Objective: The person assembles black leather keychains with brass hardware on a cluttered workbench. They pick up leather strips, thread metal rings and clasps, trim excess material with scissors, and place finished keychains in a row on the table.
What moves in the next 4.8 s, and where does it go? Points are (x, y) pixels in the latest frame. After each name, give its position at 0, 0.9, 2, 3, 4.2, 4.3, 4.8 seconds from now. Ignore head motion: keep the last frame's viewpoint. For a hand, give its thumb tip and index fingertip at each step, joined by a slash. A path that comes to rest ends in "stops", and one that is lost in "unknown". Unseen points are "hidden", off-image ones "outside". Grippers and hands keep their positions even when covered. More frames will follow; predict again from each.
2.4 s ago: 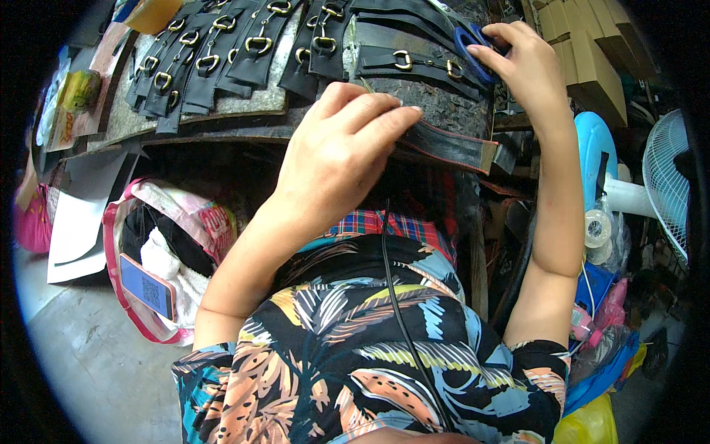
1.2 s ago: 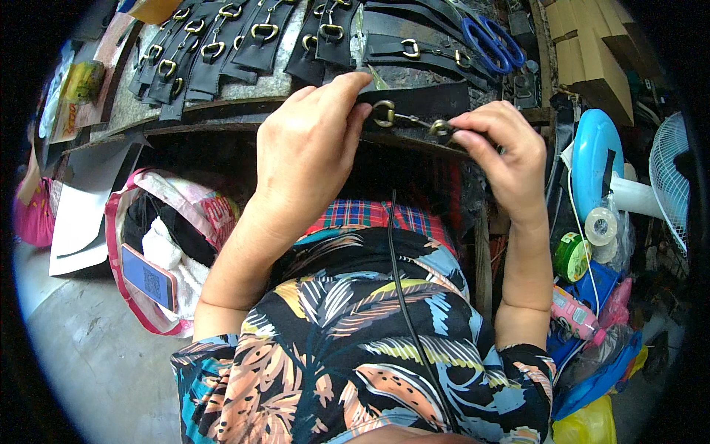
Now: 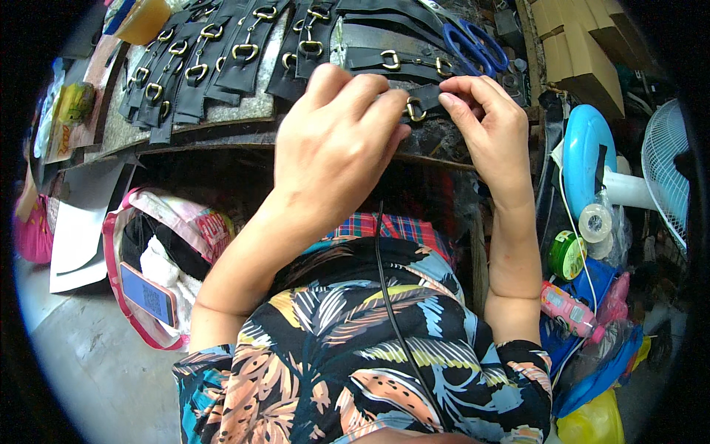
black leather strap with brass horsebit: (397, 107) (392, 112) (388, 115) stops
left hand: (388, 131)/(392, 103) (379, 130)/(374, 116) (370, 124)/(369, 115) (372, 121)/(374, 111) (373, 130)/(373, 114) (372, 132)/(372, 113) (367, 122)/(367, 104)
right hand: (443, 98)/(448, 86) (465, 94)/(469, 92) (449, 123)/(456, 114) (407, 136)/(417, 122) (400, 130)/(409, 108) (400, 128)/(409, 105) (407, 136)/(410, 111)

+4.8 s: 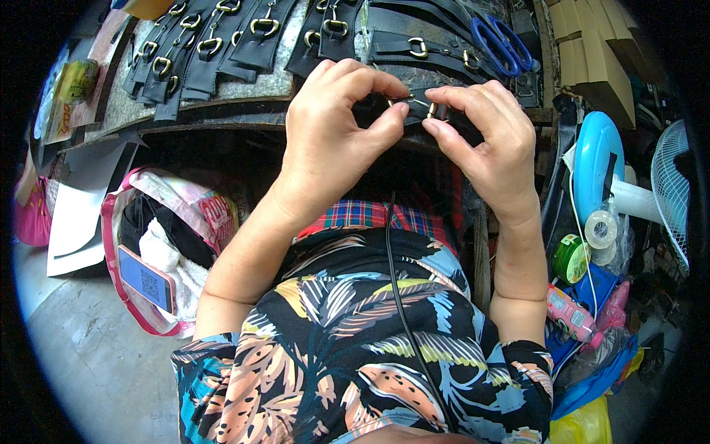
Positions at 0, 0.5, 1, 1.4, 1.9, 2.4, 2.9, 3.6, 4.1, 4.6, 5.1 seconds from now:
blue-handled scissors: (484, 27) (484, 27) (484, 27) (484, 27) (484, 27) (484, 27) (484, 27) (484, 27) (477, 18) (511, 91) (512, 187)
black leather strap with brass horsebit: (413, 107) (413, 105) (413, 107) (409, 106) (415, 100) (426, 97) (452, 97) (436, 95) stops
left hand: (389, 109)/(391, 90) (389, 113)/(394, 94) (389, 115)/(389, 102) (392, 119)/(394, 107) (391, 117)/(398, 103) (421, 112)/(432, 85) (445, 100)/(452, 82) (443, 102)/(438, 92) (437, 99)/(429, 72) (440, 93)/(431, 35) (441, 98)/(438, 28)
right hand: (430, 127)/(435, 101) (440, 106)/(441, 91) (433, 112)/(423, 102) (416, 134)/(421, 116) (442, 114)/(442, 103) (463, 101)/(464, 80) (467, 98)/(472, 81) (459, 102)/(455, 90) (499, 41)/(498, 32) (514, 129)/(514, 104) (499, 230)/(516, 198)

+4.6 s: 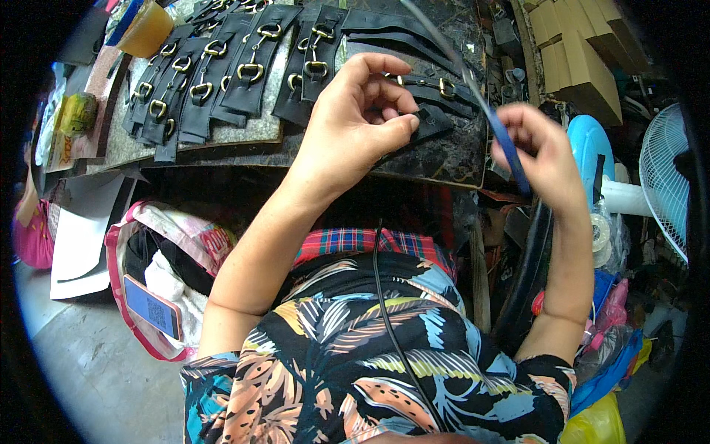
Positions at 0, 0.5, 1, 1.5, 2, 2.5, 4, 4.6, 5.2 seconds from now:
blue-handled scissors: (488, 111) (494, 205) (490, 206) (503, 69) (465, 43) stops
black leather strap with brass horsebit: (408, 125) (412, 125) (415, 124) (407, 121) (409, 125) (418, 131) (421, 109) (413, 113) (418, 118)
left hand: (417, 125)/(405, 67) (418, 128)/(412, 58) (423, 132)/(416, 58) (430, 126)/(431, 68) (403, 139)/(409, 101) (404, 139)/(402, 110) (409, 98)/(416, 97) (408, 117)/(404, 117) (399, 119)/(396, 109)
right hand: (494, 148)/(492, 123) (485, 248)/(501, 215) (484, 243)/(497, 220) (503, 83)/(514, 81) (441, 121)/(446, 107) (459, 124)/(456, 111) (420, 112)/(428, 100) (410, 120)/(413, 109) (412, 109)/(416, 105)

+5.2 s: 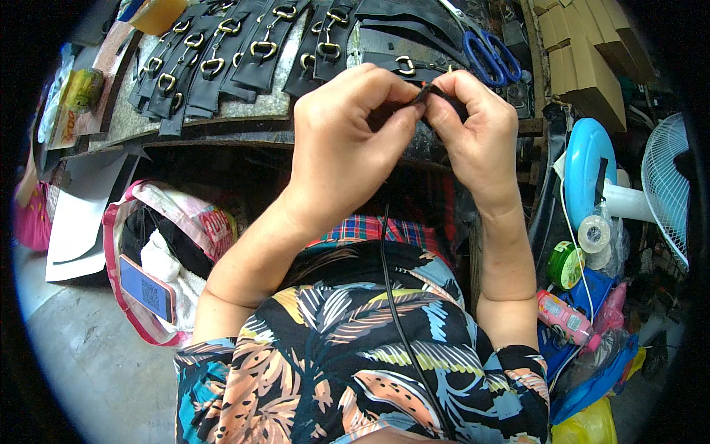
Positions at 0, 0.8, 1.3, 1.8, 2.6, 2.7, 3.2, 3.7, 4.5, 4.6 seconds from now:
black leather strap with brass horsebit: (429, 102) (439, 97) (453, 100) (447, 102) (464, 95) (458, 95) (454, 105) (466, 108) (443, 116) (438, 118)
left hand: (411, 103)/(407, 93) (418, 85)/(421, 67) (426, 111)/(443, 93) (425, 88)/(432, 73) (454, 83)/(448, 64) (448, 88)/(443, 64) (430, 83)/(446, 64) (435, 112)/(457, 91) (425, 90)/(427, 85) (421, 91)/(423, 89)
right hand: (423, 95)/(427, 92) (437, 85)/(431, 74) (432, 86)/(434, 85) (437, 87)/(443, 85) (457, 77)/(452, 72) (449, 80)/(445, 75) (450, 87)/(445, 82) (446, 84)/(452, 83) (441, 104)/(445, 92) (437, 110)/(440, 101)

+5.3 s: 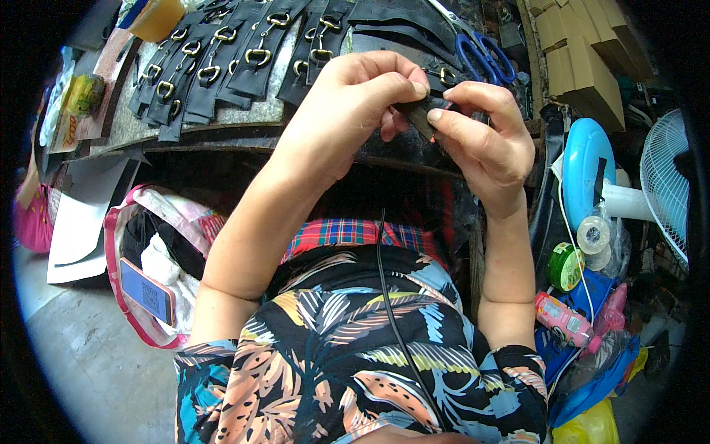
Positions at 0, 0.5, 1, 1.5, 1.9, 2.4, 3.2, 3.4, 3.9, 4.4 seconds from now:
black leather strap with brass horsebit: (422, 117) (430, 118) (441, 117) (438, 123) (433, 130) (434, 127) (427, 131) (428, 124) (435, 126) (438, 127)
left hand: (422, 87)/(427, 91) (423, 99)/(418, 58) (439, 109)/(437, 42) (438, 102)/(436, 46) (436, 104)/(441, 53) (440, 106)/(441, 58) (414, 156)/(416, 126) (434, 140)/(419, 102) (419, 107)/(405, 108) (434, 110)/(443, 94)
right hand: (428, 133)/(430, 118) (436, 115)/(441, 106) (454, 111)/(459, 100) (451, 102)/(450, 91) (448, 115)/(455, 105) (450, 107)/(452, 96) (471, 102)/(467, 109) (463, 112)/(469, 110) (446, 128)/(453, 118) (489, 122)/(473, 113)

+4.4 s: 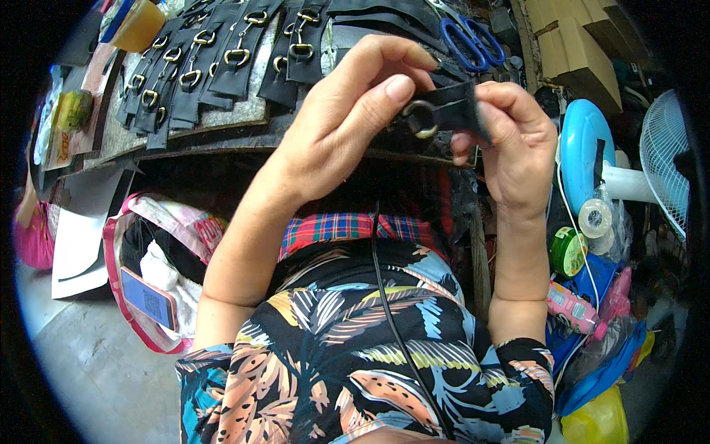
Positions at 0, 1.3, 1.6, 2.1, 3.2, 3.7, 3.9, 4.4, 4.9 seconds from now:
black leather strap with brass horsebit: (424, 113) (410, 127) (411, 121) (414, 116) (401, 120) (387, 128) (382, 124) stops
left hand: (417, 95)/(427, 79) (396, 144)/(409, 122) (406, 132)/(410, 106) (406, 127)/(404, 105) (337, 136)/(354, 116) (331, 151)/(330, 142) (324, 146)/(316, 137) (334, 147)/(340, 127) (305, 133)/(301, 126)
right hand: (477, 105)/(460, 96) (434, 118)/(450, 111) (423, 122)/(432, 116) (427, 106)/(438, 104) (455, 135)/(459, 126) (455, 146)/(459, 130) (446, 148)/(448, 123) (441, 142)/(441, 121) (437, 141)/(436, 126)

